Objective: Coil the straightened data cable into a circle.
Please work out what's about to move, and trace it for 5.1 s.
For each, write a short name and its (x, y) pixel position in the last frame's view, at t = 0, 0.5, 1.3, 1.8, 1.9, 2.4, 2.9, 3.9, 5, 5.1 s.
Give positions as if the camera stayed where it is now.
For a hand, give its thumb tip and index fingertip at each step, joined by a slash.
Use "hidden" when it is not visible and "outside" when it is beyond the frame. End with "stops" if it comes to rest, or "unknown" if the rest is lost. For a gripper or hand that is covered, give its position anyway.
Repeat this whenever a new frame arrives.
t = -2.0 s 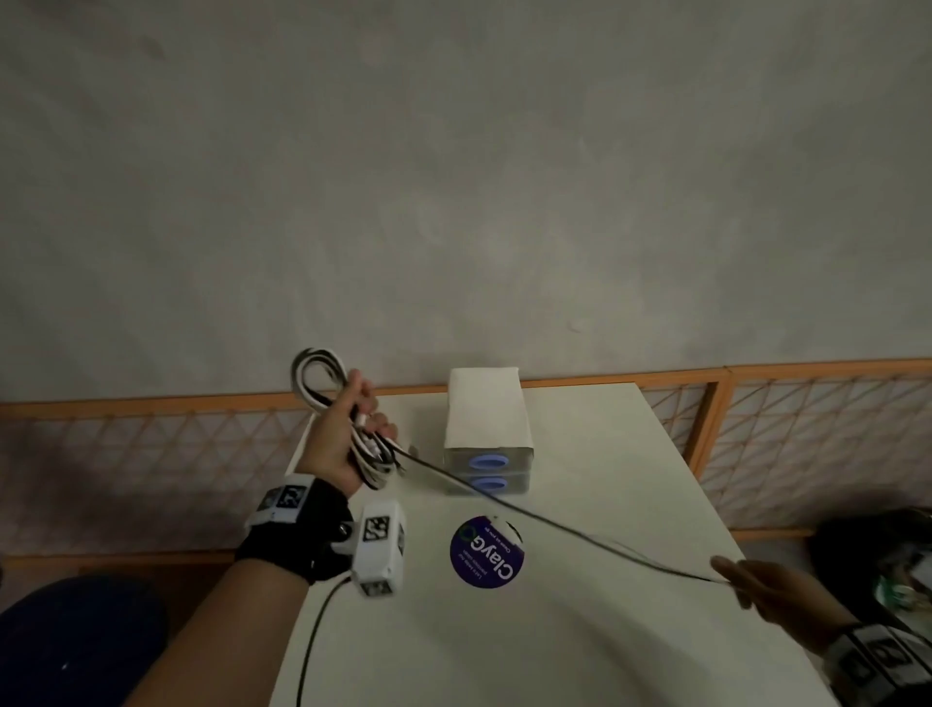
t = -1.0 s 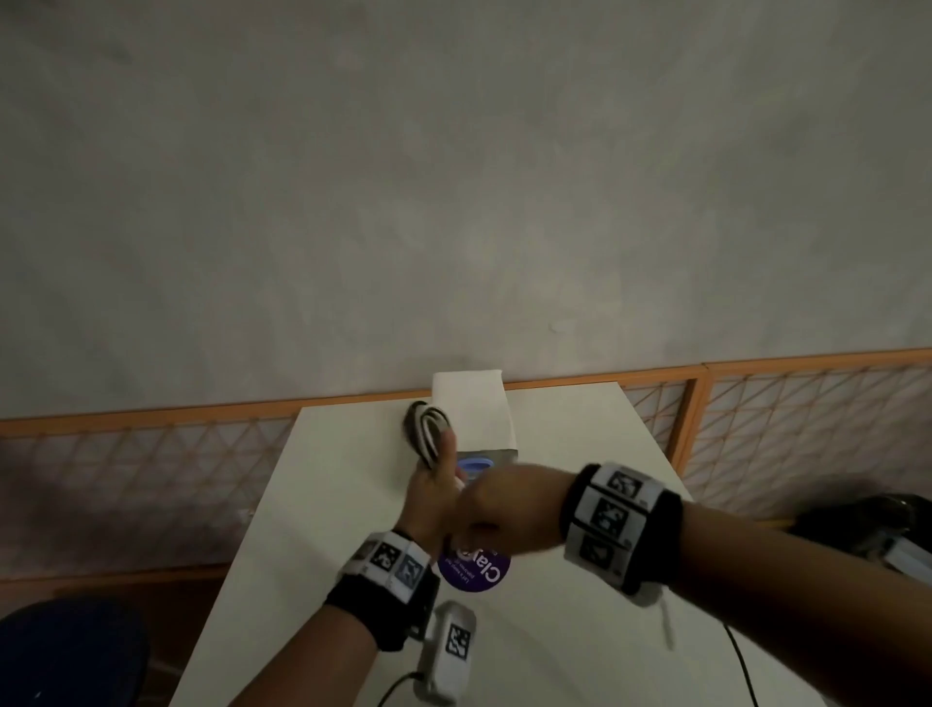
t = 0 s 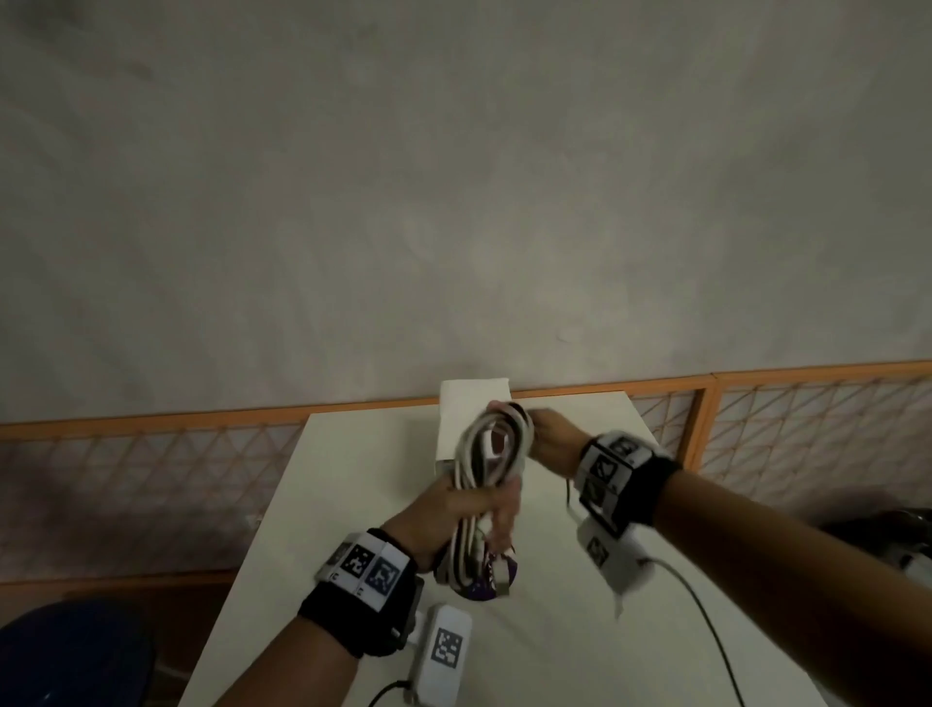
black and white data cable bundle: (484, 493) (457, 481) (464, 461) (469, 440) (459, 435) (450, 424) (475, 472) (482, 481) (487, 455) (488, 454)
left hand: (522, 488)/(510, 501) (494, 460)/(499, 472) (500, 448)/(511, 450) (504, 429)/(511, 440) (495, 423)/(503, 435) (485, 412)/(493, 424) (514, 463)/(516, 483) (525, 496)/(521, 479) (524, 453)/(527, 451) (524, 455)/(524, 453)
right hand: (482, 417)/(501, 455) (498, 441)/(484, 440) (493, 435)/(466, 404) (496, 441)/(462, 449) (507, 442)/(470, 443) (500, 439)/(455, 493) (513, 462)/(501, 484) (512, 460)/(504, 440) (451, 483)/(455, 471) (462, 508)/(455, 479)

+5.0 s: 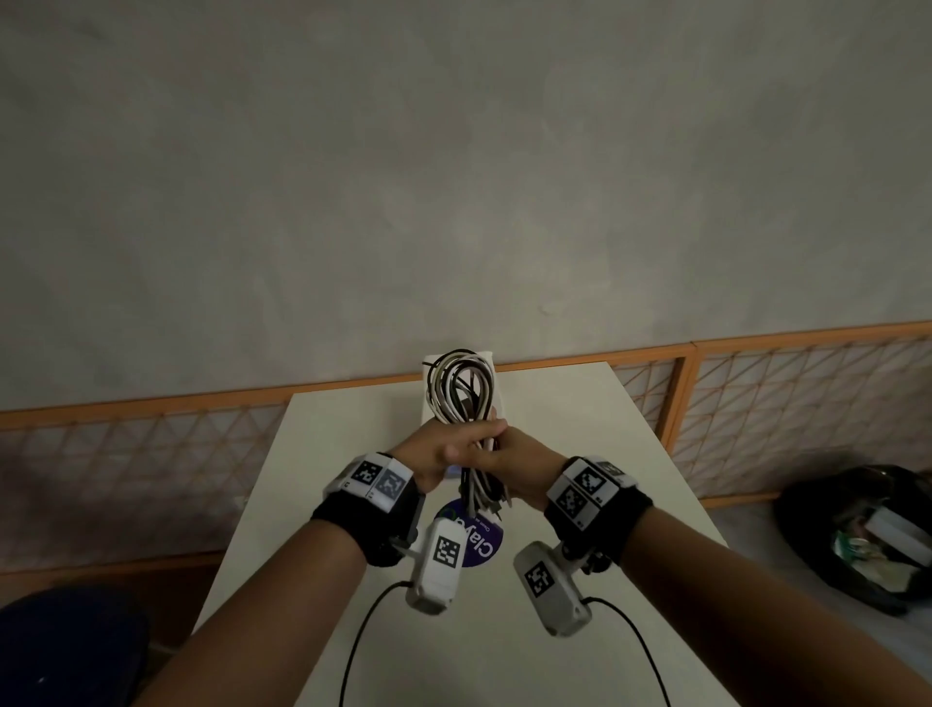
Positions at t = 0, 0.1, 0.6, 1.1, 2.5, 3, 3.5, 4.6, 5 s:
black and white data cable bundle: (469, 424) (470, 423) (486, 419) (482, 415) (454, 444) (444, 448) (449, 453) (456, 446) (459, 448)
left hand: (505, 421)/(509, 419) (506, 423)/(506, 422) (437, 347)/(398, 328) (444, 431)/(468, 412) (460, 371)/(465, 362) (443, 359)/(445, 382) (438, 363)/(449, 383) (452, 384)/(450, 384) (452, 371)/(457, 376)
right hand: (433, 452)/(438, 441) (445, 476)/(438, 449) (465, 466)/(463, 458) (464, 461)/(460, 450) (434, 487)/(433, 483) (420, 501)/(425, 490) (428, 472)/(437, 481) (430, 443)/(428, 465) (431, 462)/(430, 460)

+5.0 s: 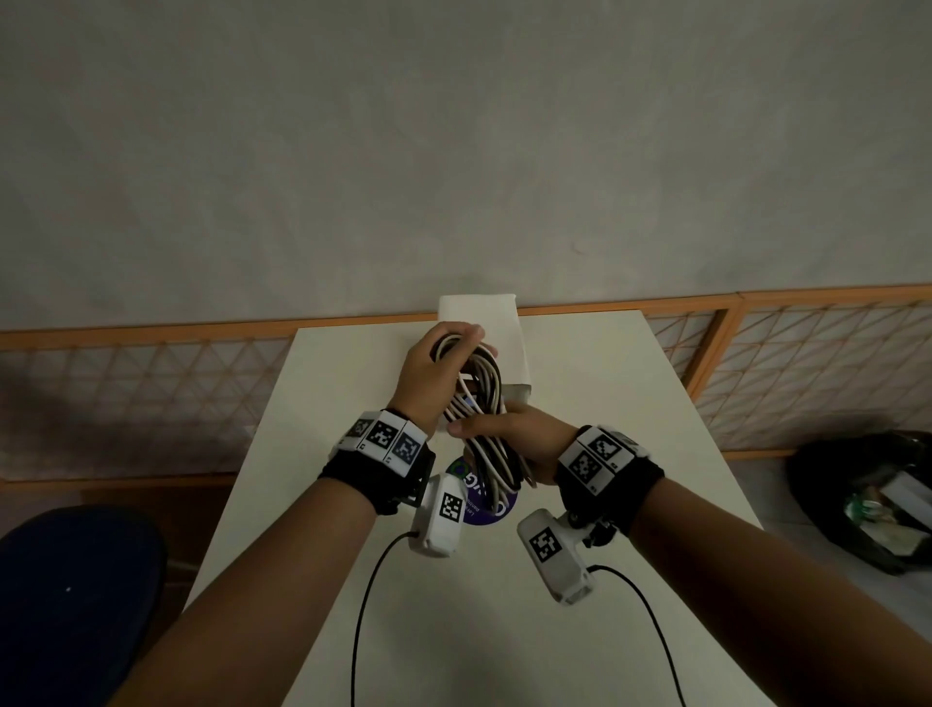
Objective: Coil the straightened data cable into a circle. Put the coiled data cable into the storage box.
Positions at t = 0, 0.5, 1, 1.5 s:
black and white data cable bundle: (481, 415) (522, 356) (542, 355) (548, 393)
clear plastic drawer with blue handle: (473, 420) (473, 420) (484, 420) (487, 466)
left hand: (476, 325)/(482, 331) (472, 441)/(478, 441) (478, 426)/(487, 425) (490, 505)/(496, 510)
right hand: (447, 431)/(445, 427) (495, 359)/(505, 375) (517, 358)/(521, 372) (522, 395)/(528, 407)

